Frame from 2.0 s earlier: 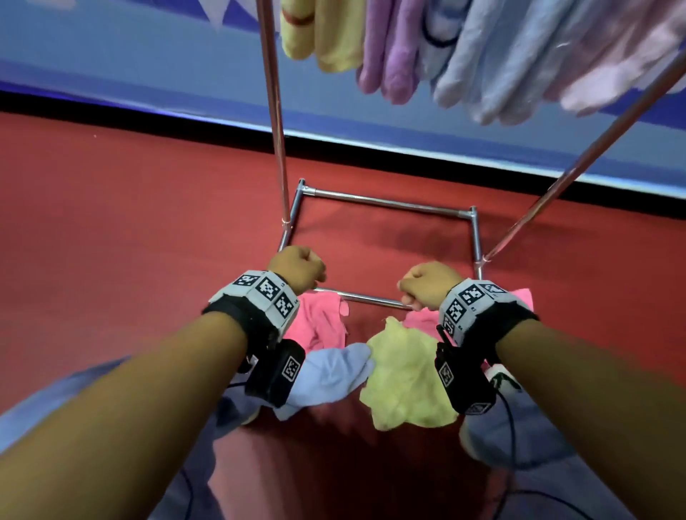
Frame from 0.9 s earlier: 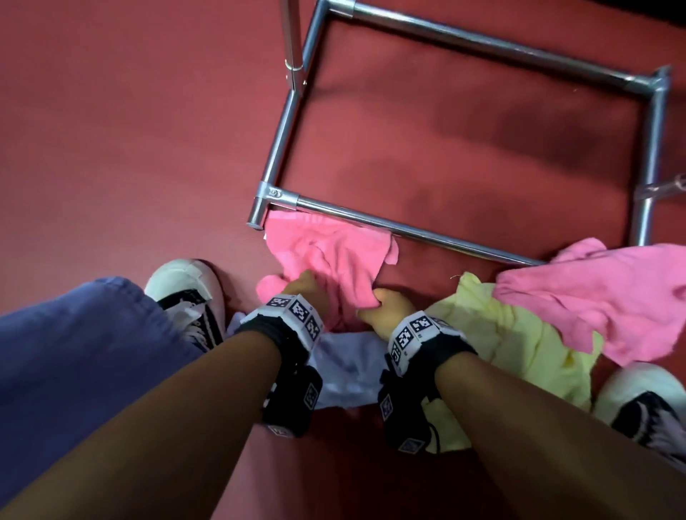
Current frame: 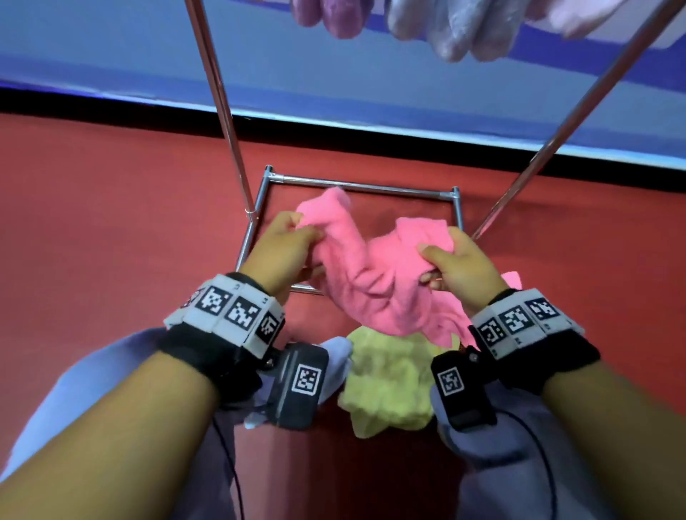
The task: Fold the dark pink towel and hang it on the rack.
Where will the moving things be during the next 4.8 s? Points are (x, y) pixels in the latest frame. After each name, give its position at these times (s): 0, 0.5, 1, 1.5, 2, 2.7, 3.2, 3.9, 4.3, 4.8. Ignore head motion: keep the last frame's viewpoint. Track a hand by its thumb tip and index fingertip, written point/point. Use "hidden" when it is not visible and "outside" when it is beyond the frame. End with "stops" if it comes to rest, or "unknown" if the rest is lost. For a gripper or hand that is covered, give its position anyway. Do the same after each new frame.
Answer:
dark pink towel: (375, 273) (378, 285) (376, 277) (369, 275) (381, 260) (381, 249) (354, 278) (384, 235) (380, 248) (379, 257)
left hand: (324, 230)/(321, 222) (366, 244)/(378, 207) (358, 223)/(345, 225) (367, 239)/(374, 236) (354, 235)/(348, 239) (362, 270)/(361, 247) (384, 216)/(383, 218) (372, 244)/(367, 241) (365, 249)/(365, 227) (377, 250)/(378, 245)
right hand: (418, 245)/(417, 240) (394, 250)/(381, 235) (397, 254)/(414, 262) (392, 225)/(374, 223) (427, 209)/(415, 213) (388, 203)/(376, 199) (364, 252)/(365, 226) (396, 197)/(387, 186) (394, 218)/(403, 190) (391, 204)/(395, 206)

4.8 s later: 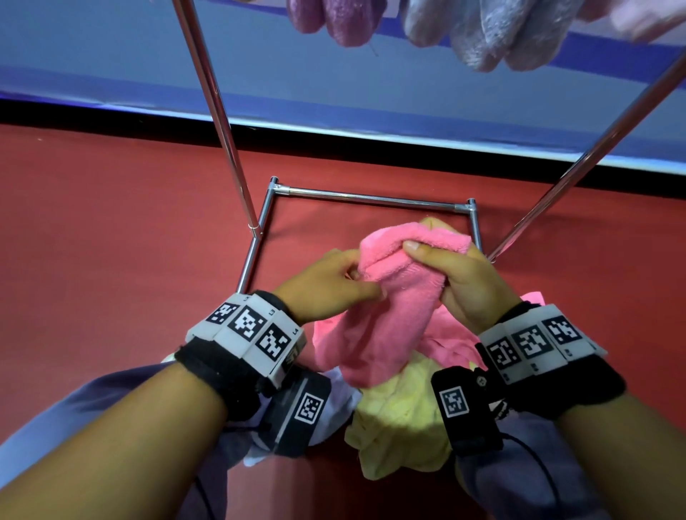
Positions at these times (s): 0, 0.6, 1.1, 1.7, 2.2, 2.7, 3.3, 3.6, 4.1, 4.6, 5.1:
dark pink towel: (391, 300) (379, 287) (379, 292) (352, 259) (370, 297) (363, 313) (362, 327) (362, 331) (362, 328) (380, 333) (406, 397)
left hand: (389, 291)/(390, 282) (356, 232)/(347, 247) (316, 261)/(322, 263) (256, 186)/(257, 188) (308, 248)/(326, 244) (357, 264)/(360, 263) (358, 275)/(363, 262) (363, 270)/(366, 258) (378, 268)/(383, 256) (382, 293)/(383, 283) (267, 183)/(251, 196)
right hand: (406, 242)/(410, 243) (410, 275)/(415, 237) (445, 231)/(432, 221) (439, 250)/(442, 258) (433, 263)/(441, 272) (380, 267)/(370, 274) (370, 271)/(365, 265) (356, 293)/(362, 265) (364, 295)/(371, 270) (400, 278)/(396, 256) unknown

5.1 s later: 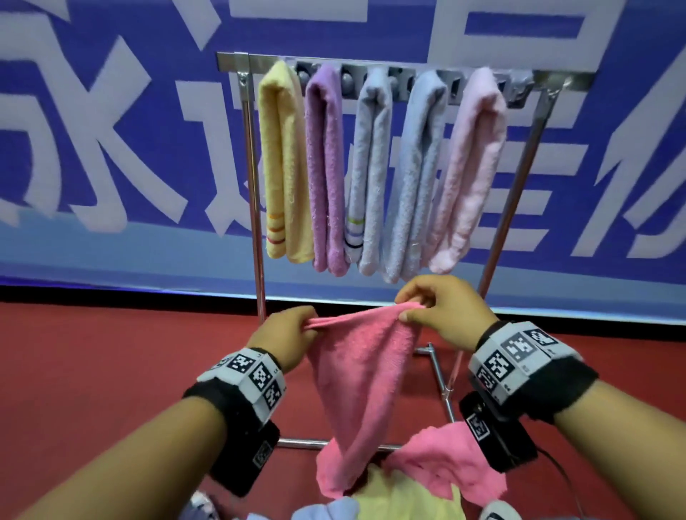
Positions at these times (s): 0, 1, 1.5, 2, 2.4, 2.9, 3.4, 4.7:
dark pink towel: (361, 386) (360, 365) (371, 278) (380, 266) (375, 298) (369, 311) (387, 302) (373, 285)
left hand: (319, 332)/(318, 335) (310, 229)/(325, 232) (321, 109)/(337, 116) (327, 117)/(317, 127) (376, 185)/(365, 187) (389, 211)/(380, 208) (354, 206)/(352, 182) (373, 169)/(359, 172)
right hand: (403, 320)/(397, 307) (425, 245)/(429, 253) (457, 123)/(456, 126) (446, 127)/(455, 129) (399, 197)/(402, 200) (389, 207)/(380, 211) (412, 212)/(397, 205) (405, 177)/(403, 155)

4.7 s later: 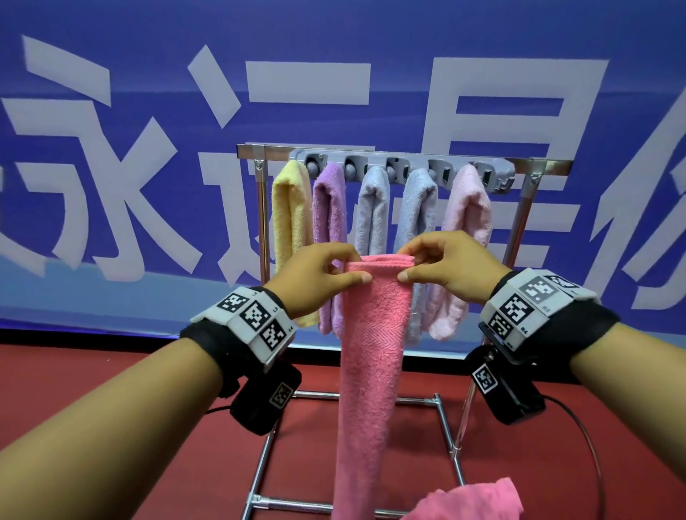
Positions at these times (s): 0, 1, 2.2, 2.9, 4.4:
left hand: (370, 275)/(358, 277) (372, 282)/(379, 280) (366, 306)/(381, 311) (355, 282)/(364, 292) (363, 326)/(368, 326)
right hand: (397, 280)/(395, 262) (390, 274)/(382, 265) (383, 287)/(377, 285) (379, 302)/(370, 305) (380, 298)/(369, 293)

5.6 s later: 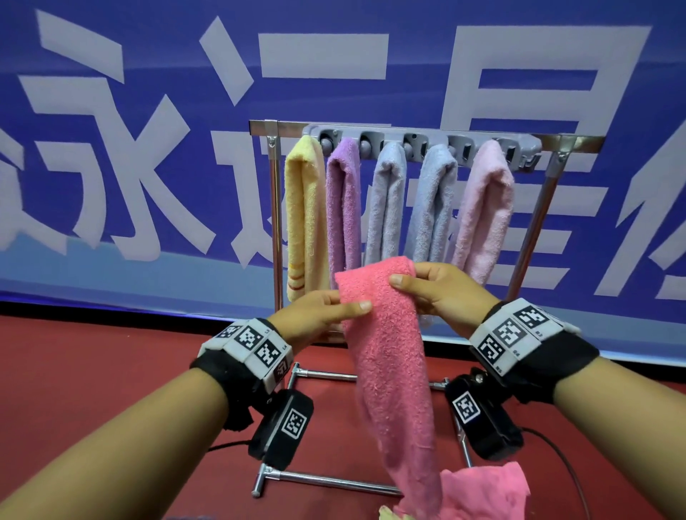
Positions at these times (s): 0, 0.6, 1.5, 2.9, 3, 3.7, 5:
dark pink towel: (393, 370) (381, 363) (417, 359) (441, 341) (456, 337) (561, 263) (541, 223)
left hand: (370, 307)/(377, 309) (382, 278)/(395, 274) (377, 261)/(396, 259) (413, 243)/(421, 264) (424, 241)/(433, 261) (533, 213)/(539, 212) (511, 141)/(521, 145)
right hand: (392, 281)/(381, 280) (409, 301)/(400, 292) (419, 278)/(412, 280) (452, 315)/(450, 315) (461, 305)/(454, 301) (586, 210)/(567, 212) (543, 158)/(549, 156)

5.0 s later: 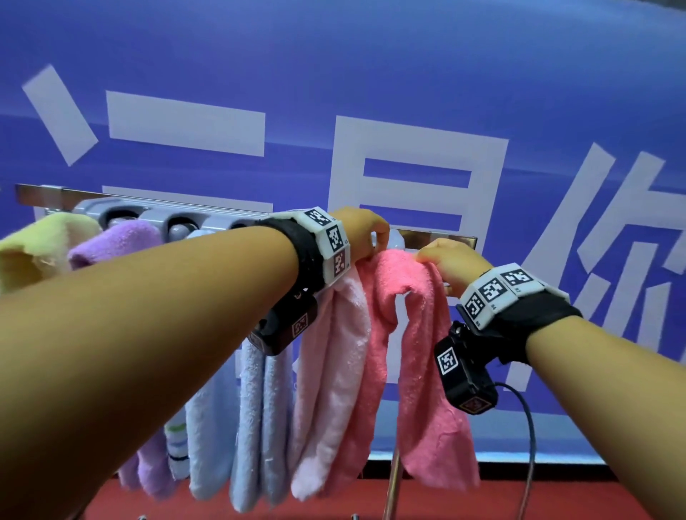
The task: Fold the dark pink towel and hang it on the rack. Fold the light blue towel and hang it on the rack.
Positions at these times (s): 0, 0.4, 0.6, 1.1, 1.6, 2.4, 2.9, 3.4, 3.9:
dark pink towel: (407, 354) (384, 377) (379, 386) (398, 382) (397, 371) (390, 377) (384, 397) (375, 397) (375, 397)
left hand: (367, 239)/(383, 243) (383, 238)/(388, 227) (381, 264)/(382, 260) (391, 354)/(376, 336) (375, 352)/(376, 347) (360, 356)/(366, 344) (347, 406)/(345, 407) outside outside
right hand: (410, 260)/(414, 260) (410, 276)/(407, 274) (421, 308)/(399, 285) (408, 315)/(388, 306) (414, 338)/(395, 329) (404, 372)/(399, 384) (390, 418)/(388, 423) outside outside

